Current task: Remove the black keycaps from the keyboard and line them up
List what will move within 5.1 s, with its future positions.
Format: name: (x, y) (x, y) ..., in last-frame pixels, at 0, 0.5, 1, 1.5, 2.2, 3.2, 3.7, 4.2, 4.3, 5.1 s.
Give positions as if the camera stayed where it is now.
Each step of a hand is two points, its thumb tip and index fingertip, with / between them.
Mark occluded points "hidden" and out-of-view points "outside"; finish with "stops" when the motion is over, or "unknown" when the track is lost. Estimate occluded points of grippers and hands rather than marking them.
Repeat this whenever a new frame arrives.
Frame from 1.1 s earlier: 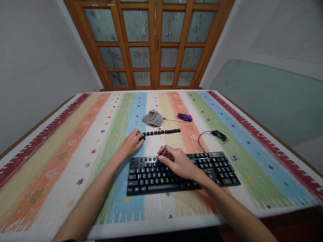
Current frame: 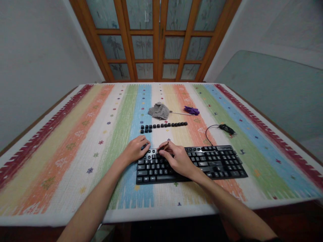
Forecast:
wire keycap puller with black handle: (163, 147) (161, 146) (159, 150) (161, 147) (156, 143) (157, 135) (161, 138) (160, 136) (160, 136) (162, 134)
black keycap: hidden hidden hidden hidden (154, 152) (155, 147) (155, 148) (154, 143) stops
left hand: (150, 144)/(150, 147) (150, 145)/(150, 147) (150, 145)/(150, 147) (150, 145)/(149, 147) (150, 145)/(149, 148) (149, 143)/(150, 145) (158, 150)/(158, 142) (156, 148)/(155, 136) (155, 146)/(155, 137) (154, 144)/(154, 135)
right hand: (160, 151)/(159, 151) (159, 150)/(157, 150) (155, 154)/(154, 154) (161, 150)/(157, 150) (156, 147)/(154, 148) (155, 138)/(155, 139) (162, 138)/(160, 136) (162, 136)/(159, 135) stops

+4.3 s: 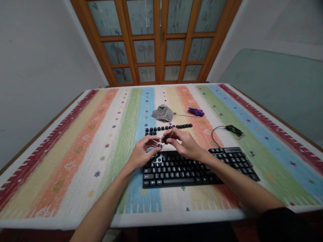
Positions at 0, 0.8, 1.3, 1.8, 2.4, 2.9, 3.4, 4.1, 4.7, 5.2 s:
wire keycap puller with black handle: (166, 138) (168, 137) (170, 135) (172, 135) (172, 137) (170, 137) (167, 139) (166, 139) (165, 140) (169, 137)
black keycap: (160, 146) (160, 144) (159, 141) (163, 143) (165, 142) (164, 141) stops
right hand: (167, 140)/(165, 138) (168, 139)/(166, 136) (170, 136)/(168, 134) (171, 138)/(168, 138) (170, 142)/(167, 141) (168, 141)/(165, 140) (170, 143)/(162, 142) (169, 143)/(163, 142) (167, 144)/(161, 143) (171, 138)/(166, 138)

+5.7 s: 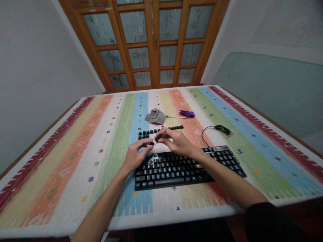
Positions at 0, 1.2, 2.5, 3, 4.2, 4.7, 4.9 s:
wire keycap puller with black handle: (158, 138) (163, 131) (165, 131) (167, 132) (178, 145) stops
black keycap: (152, 143) (146, 146) (143, 144) (145, 145) (150, 135) stops
left hand: (152, 146)/(154, 142) (149, 149)/(150, 147) (146, 146)/(146, 146) (145, 148)/(146, 145) (150, 137)/(151, 134) stops
right hand: (159, 140)/(157, 139) (162, 134)/(162, 133) (163, 135)/(164, 135) (165, 136)/(165, 136) (177, 149)/(175, 147) stops

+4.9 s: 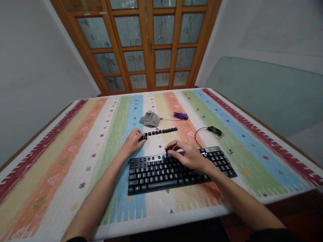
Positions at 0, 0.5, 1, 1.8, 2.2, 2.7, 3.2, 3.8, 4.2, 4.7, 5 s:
wire keycap puller with black handle: (170, 148) (169, 148) (169, 149) (160, 153) (156, 156) (155, 156) (151, 157) (149, 149) (150, 146) (156, 143) (159, 144)
left hand: (145, 140)/(145, 138) (143, 140)/(142, 138) (143, 140)/(143, 138) (144, 156)/(145, 156) (144, 158)/(145, 160) (145, 157)/(145, 160) (145, 158)/(145, 159) (145, 158)/(145, 159) (145, 158)/(145, 159) (149, 159)/(148, 156) (152, 161)/(151, 159)
right hand: (169, 152)/(167, 150) (168, 153)/(166, 151) (167, 154)/(165, 152) (157, 158)/(156, 156) (154, 160)/(153, 159) (153, 160)/(151, 159) (150, 162)/(149, 163) (149, 155)/(149, 156) (149, 151)/(149, 153) (153, 147)/(154, 147) (156, 150)/(156, 150)

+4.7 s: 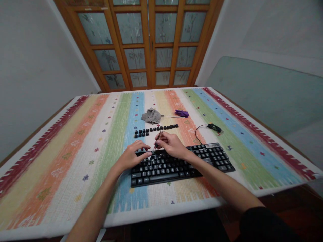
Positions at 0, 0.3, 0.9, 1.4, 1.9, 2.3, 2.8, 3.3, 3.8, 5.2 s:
wire keycap puller with black handle: (158, 138) (161, 139) (164, 138) (168, 138) (168, 138) (167, 140) (165, 144) (163, 148) (162, 150) (164, 140)
black keycap: (153, 151) (154, 152) (153, 143) (149, 133) stops
left hand: (151, 153)/(151, 150) (154, 155)/(154, 153) (153, 146)/(153, 144) (150, 134)/(150, 134) (150, 134)/(150, 135) (150, 135)/(150, 134) (150, 135)/(150, 133) (150, 146)/(149, 147) (150, 150)/(150, 153) (159, 155)/(159, 152)
right hand: (156, 142)/(156, 141) (158, 144)/(158, 144) (162, 142)/(161, 142) (166, 142)/(166, 142) (167, 143)/(166, 142) (166, 144)/(165, 144) (163, 148)/(163, 147) (161, 152)/(161, 151) (160, 154)/(159, 153) (162, 143)/(161, 144)

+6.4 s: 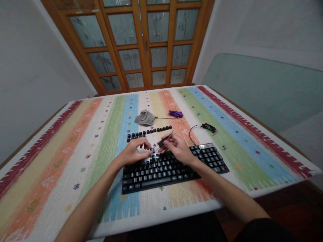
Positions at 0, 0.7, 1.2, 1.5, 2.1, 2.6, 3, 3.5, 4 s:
wire keycap puller with black handle: (163, 142) (165, 142) (165, 142) (163, 146) (157, 152) (156, 154) (152, 150) (150, 143) (158, 143)
black keycap: (151, 149) (147, 134) stops
left hand: (152, 151)/(150, 151) (148, 136)/(147, 135) (147, 136)/(146, 135) (145, 137)/(145, 136) (146, 155)/(145, 157) (146, 155)/(145, 158) (146, 155)/(145, 158) (146, 155)/(145, 157) (150, 156)/(151, 155)
right hand: (164, 142)/(163, 140) (165, 143)/(164, 142) (165, 143)/(165, 142) (161, 149)/(160, 149) (156, 156)/(156, 156) (154, 158)/(153, 158) (152, 155)/(152, 157) (151, 148)/(150, 150) (157, 144)/(156, 144)

